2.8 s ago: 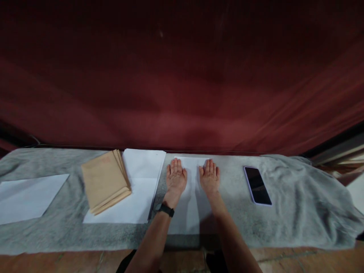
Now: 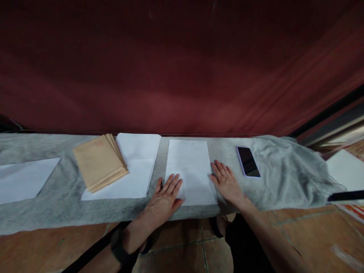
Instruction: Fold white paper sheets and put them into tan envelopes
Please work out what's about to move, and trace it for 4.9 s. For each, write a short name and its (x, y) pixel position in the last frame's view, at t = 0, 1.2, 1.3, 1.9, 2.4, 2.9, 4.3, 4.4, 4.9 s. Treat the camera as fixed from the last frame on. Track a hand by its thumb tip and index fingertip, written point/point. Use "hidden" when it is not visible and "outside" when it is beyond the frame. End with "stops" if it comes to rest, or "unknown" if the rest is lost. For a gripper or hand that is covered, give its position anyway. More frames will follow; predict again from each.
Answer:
white paper sheet: (189, 170) (190, 155) (192, 155) (190, 163) stops
left hand: (179, 199)/(182, 183) (175, 157)/(169, 150) (174, 158)/(168, 150) (169, 170)/(171, 158) (175, 169)/(176, 159) (185, 180)/(185, 166) (185, 164)/(186, 154) (185, 163)/(185, 153) (182, 162)/(176, 152)
right hand: (212, 176)/(212, 165) (210, 164)/(209, 170) (210, 164)/(210, 170) (212, 169)/(212, 172) (209, 168)/(210, 163) (190, 181)/(193, 166) (189, 164)/(190, 156) (190, 164)/(191, 155) (199, 161)/(204, 153)

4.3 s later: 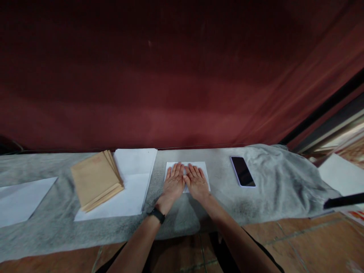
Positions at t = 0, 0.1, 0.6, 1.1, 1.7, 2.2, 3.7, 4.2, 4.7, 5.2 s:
left hand: (182, 177)/(183, 166) (182, 176)/(181, 166) (178, 175)/(172, 165) (170, 182)/(168, 172) (167, 179)/(166, 182) (168, 187)/(167, 188) (184, 180)/(183, 170) (182, 177)/(180, 167) (176, 177)/(170, 167) (186, 183)/(184, 171)
right hand: (185, 177)/(186, 168) (186, 176)/(187, 167) (195, 173)/(200, 164) (195, 181)/(199, 169) (186, 192)/(187, 179) (189, 193)/(189, 181) (189, 182)/(188, 173) (188, 177)/(190, 168) (194, 176)/(199, 166) (191, 181)/(191, 170)

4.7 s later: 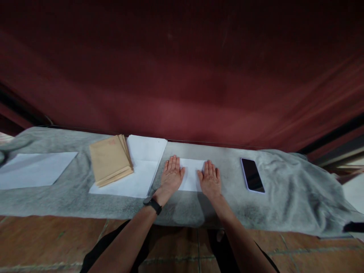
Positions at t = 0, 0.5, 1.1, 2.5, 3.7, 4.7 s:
left hand: (182, 169)/(177, 159) (191, 177)/(191, 165) (188, 179)/(186, 167) (173, 163)/(168, 152) (187, 171)/(179, 160) (202, 202)/(201, 181)
right hand: (200, 172)/(207, 163) (197, 175)/(199, 165) (198, 180)/(201, 168) (192, 180)/(194, 169) (197, 173)/(202, 163) (202, 175)/(206, 164)

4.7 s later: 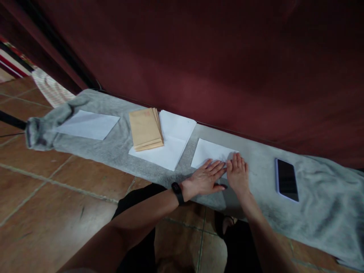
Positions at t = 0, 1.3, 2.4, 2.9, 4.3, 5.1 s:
left hand: (224, 189)/(227, 169) (211, 155)/(210, 145) (202, 147)/(198, 138) unknown
right hand: (228, 164)/(233, 154) (223, 160)/(227, 152) (222, 159)/(229, 152) (201, 172)/(209, 157) (239, 170)/(238, 159) (232, 160)/(229, 154)

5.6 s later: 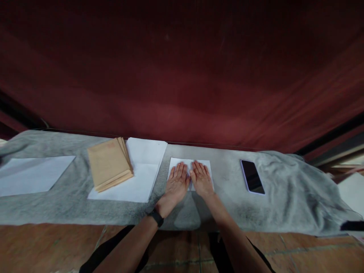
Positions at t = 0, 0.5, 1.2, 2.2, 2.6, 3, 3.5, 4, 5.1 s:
left hand: (188, 178)/(188, 166) (189, 181)/(188, 169) (185, 177)/(188, 166) (190, 189)/(191, 175) (195, 200)/(196, 185) (197, 204)/(196, 186) (193, 200)/(189, 182) (186, 181)/(187, 169) (182, 170)/(178, 159)
right hand: (191, 172)/(191, 164) (195, 165)/(194, 159) (188, 173)/(188, 165) (195, 186)/(196, 173) (198, 193)/(199, 178) (202, 194)/(206, 177) (203, 192)/(211, 177) (191, 180)/(192, 169) (203, 170)/(208, 162)

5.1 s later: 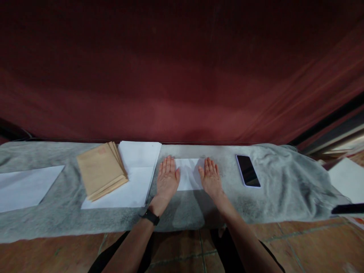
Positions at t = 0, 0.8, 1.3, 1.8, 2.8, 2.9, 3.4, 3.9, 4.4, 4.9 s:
left hand: (177, 170)/(173, 159) (181, 170)/(178, 161) (176, 171)/(169, 162) (186, 182)/(184, 169) (187, 187)/(180, 173) (187, 187)/(180, 173) (186, 187)/(179, 174) (184, 192)/(177, 177) (178, 188)/(167, 174) (185, 181)/(187, 169)
right hand: (199, 169)/(204, 160) (188, 169)/(191, 161) (198, 170)/(203, 161) (193, 178)/(194, 166) (201, 185)/(205, 170) (202, 186)/(207, 170) (204, 186)/(210, 170) (194, 194)/(198, 177) (200, 189)/(206, 175) (187, 181)/(188, 170)

